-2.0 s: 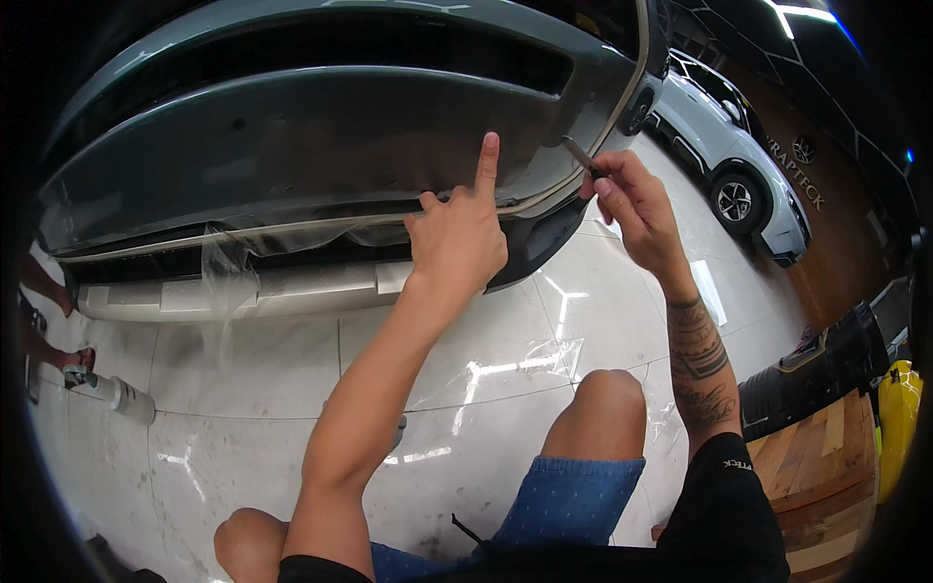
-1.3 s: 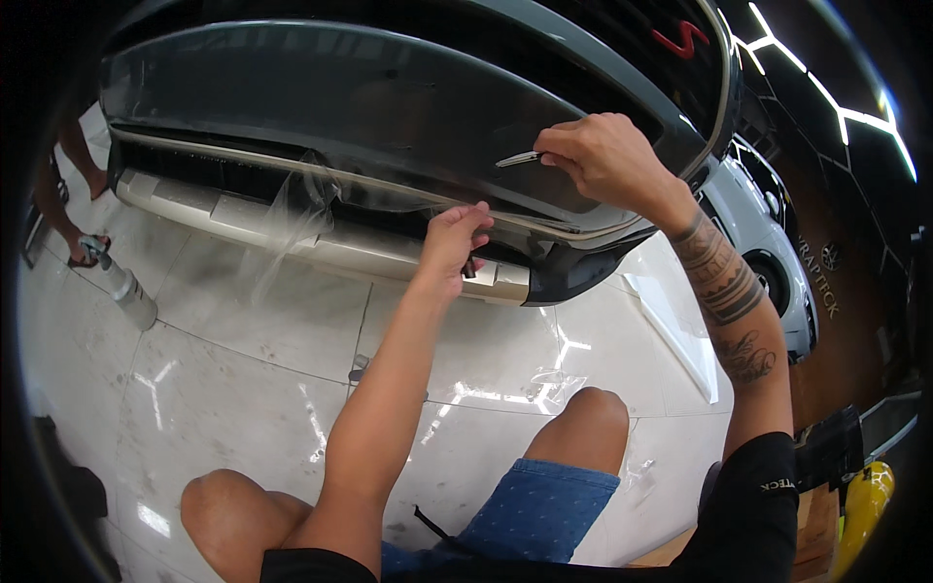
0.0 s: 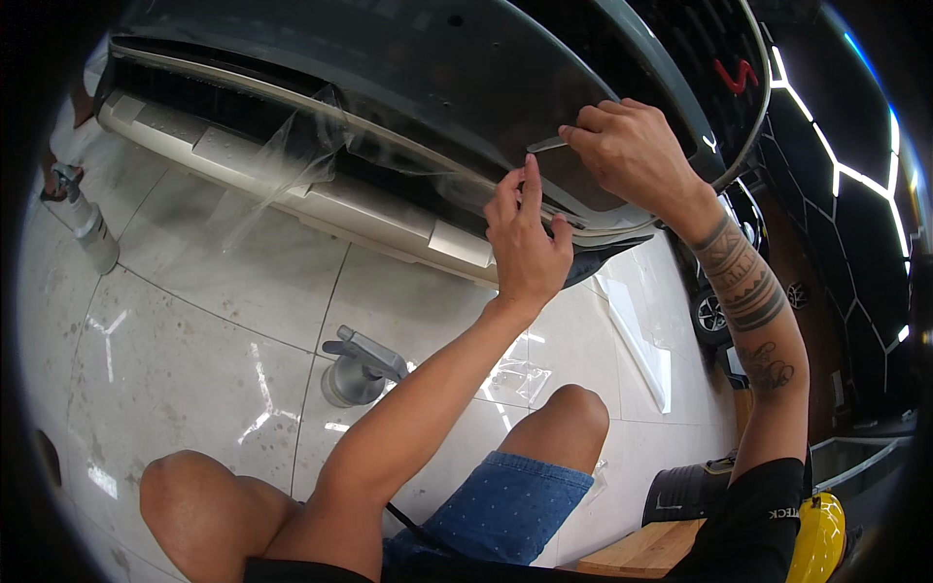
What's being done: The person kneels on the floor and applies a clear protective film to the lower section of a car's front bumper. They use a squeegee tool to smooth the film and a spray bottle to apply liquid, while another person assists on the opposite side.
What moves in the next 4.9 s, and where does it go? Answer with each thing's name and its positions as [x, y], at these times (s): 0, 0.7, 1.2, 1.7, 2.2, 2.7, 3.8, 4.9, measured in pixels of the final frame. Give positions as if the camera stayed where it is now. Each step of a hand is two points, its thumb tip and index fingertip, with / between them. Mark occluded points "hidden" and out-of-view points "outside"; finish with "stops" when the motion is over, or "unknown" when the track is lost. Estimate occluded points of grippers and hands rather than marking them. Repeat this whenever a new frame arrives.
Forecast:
slim silver utility knife: [555, 143] [562, 144] [555, 144] [553, 143] [553, 145] [554, 147] [554, 159] [548, 169]
right hand: [588, 145]/[579, 134] [597, 149]/[583, 139] [587, 153]/[574, 131] [584, 151]/[573, 131] [586, 154]/[581, 141] [585, 158]/[584, 147] [573, 179]/[575, 169] [557, 190]/[561, 185]

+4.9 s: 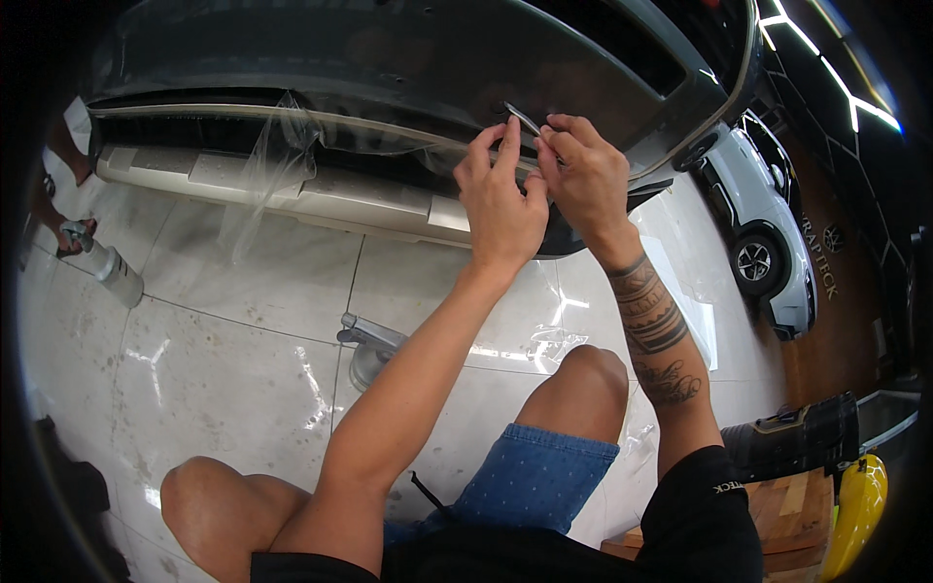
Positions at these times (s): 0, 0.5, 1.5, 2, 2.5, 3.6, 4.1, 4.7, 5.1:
slim silver utility knife: [528, 122] [520, 128] [506, 137] [488, 132] [480, 112] [472, 104] [450, 232] [602, 313] [629, 300]
left hand: [533, 177]/[516, 124] [518, 178]/[515, 131] [490, 175]/[500, 134] [471, 154]/[482, 132] [456, 112]/[461, 103] [435, 95]/[444, 90] [464, 94]/[470, 85] [479, 114]/[488, 107] [471, 113]/[477, 109]
right hand: [541, 142]/[546, 136] [528, 149]/[533, 145] [494, 156]/[505, 163] [465, 144]/[471, 162] [454, 107]/[445, 120] [446, 92]/[434, 86] [467, 203]/[459, 219] [623, 296]/[607, 298] [637, 310]/[622, 299]

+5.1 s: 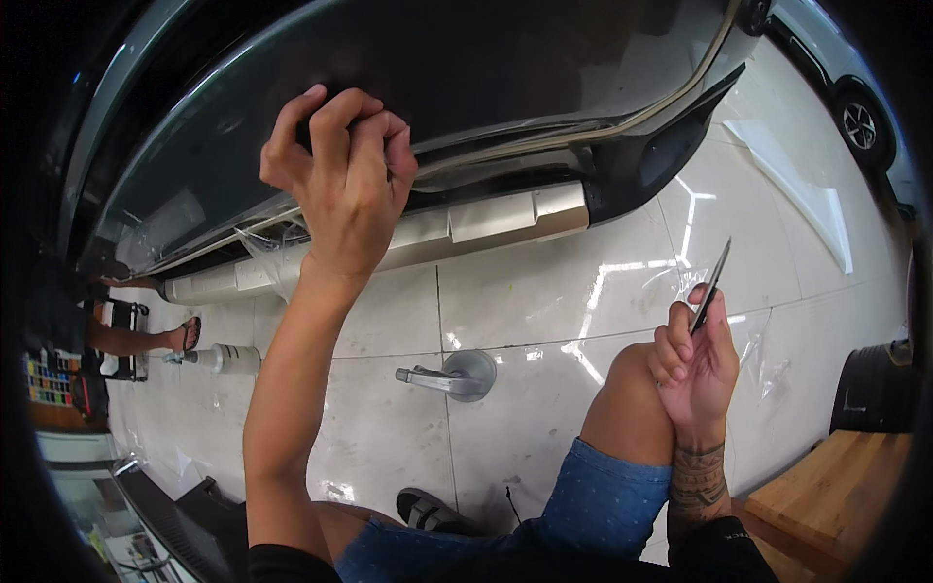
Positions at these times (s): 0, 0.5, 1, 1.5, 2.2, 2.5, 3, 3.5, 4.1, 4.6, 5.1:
slim silver utility knife: [710, 290] [788, 435] outside outside [596, 458] [603, 422] [625, 386] [649, 375] [637, 371] stops
small black squeegee: [308, 131] [339, 124] [371, 112] [373, 97] [318, 121] [309, 153] [291, 135] [354, 160] [455, 215] [396, 173] [400, 171]
left hand: [394, 138]/[391, 134] [405, 131]/[394, 123] [410, 132]/[403, 132] [424, 120]/[431, 96] [378, 144]/[378, 129] [402, 162]/[393, 134] [379, 140]/[382, 124] [373, 136]/[368, 121] [400, 154]/[400, 138] [400, 129]/[402, 142] [407, 135]/[416, 142]
right hand: [723, 301]/[698, 294] [786, 447]/[772, 431] outside/[753, 575] outside [593, 483]/[588, 476] [618, 443]/[613, 436] [636, 403]/[626, 397] [659, 388]/[649, 384] [646, 383]/[641, 379] stops

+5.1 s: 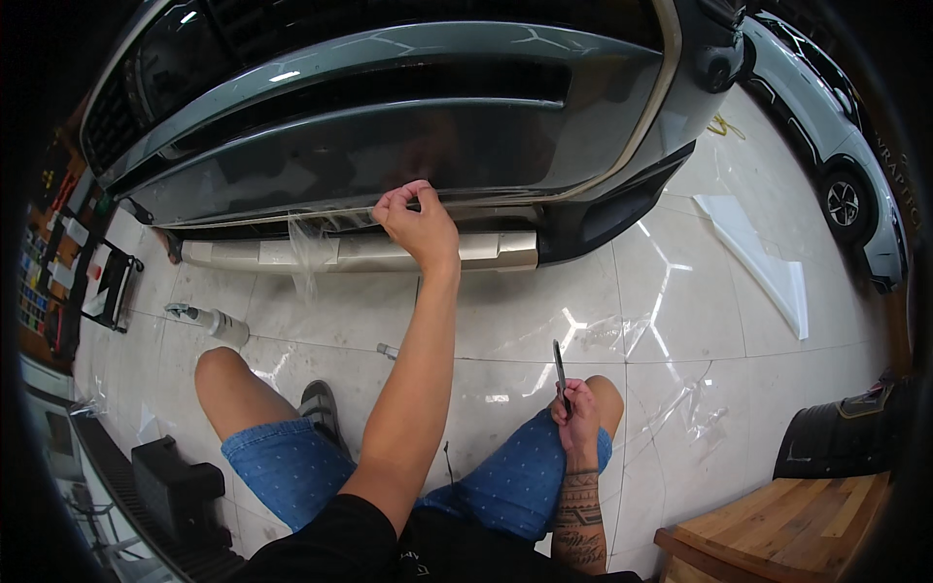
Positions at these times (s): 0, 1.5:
slim silver utility knife: [561, 379] [477, 394]
small black squeegee: [413, 206] [437, 419]
left hand: [422, 183]/[426, 189] [460, 377]/[462, 400]
right hand: [569, 389]/[563, 386] [516, 414]/[496, 393]

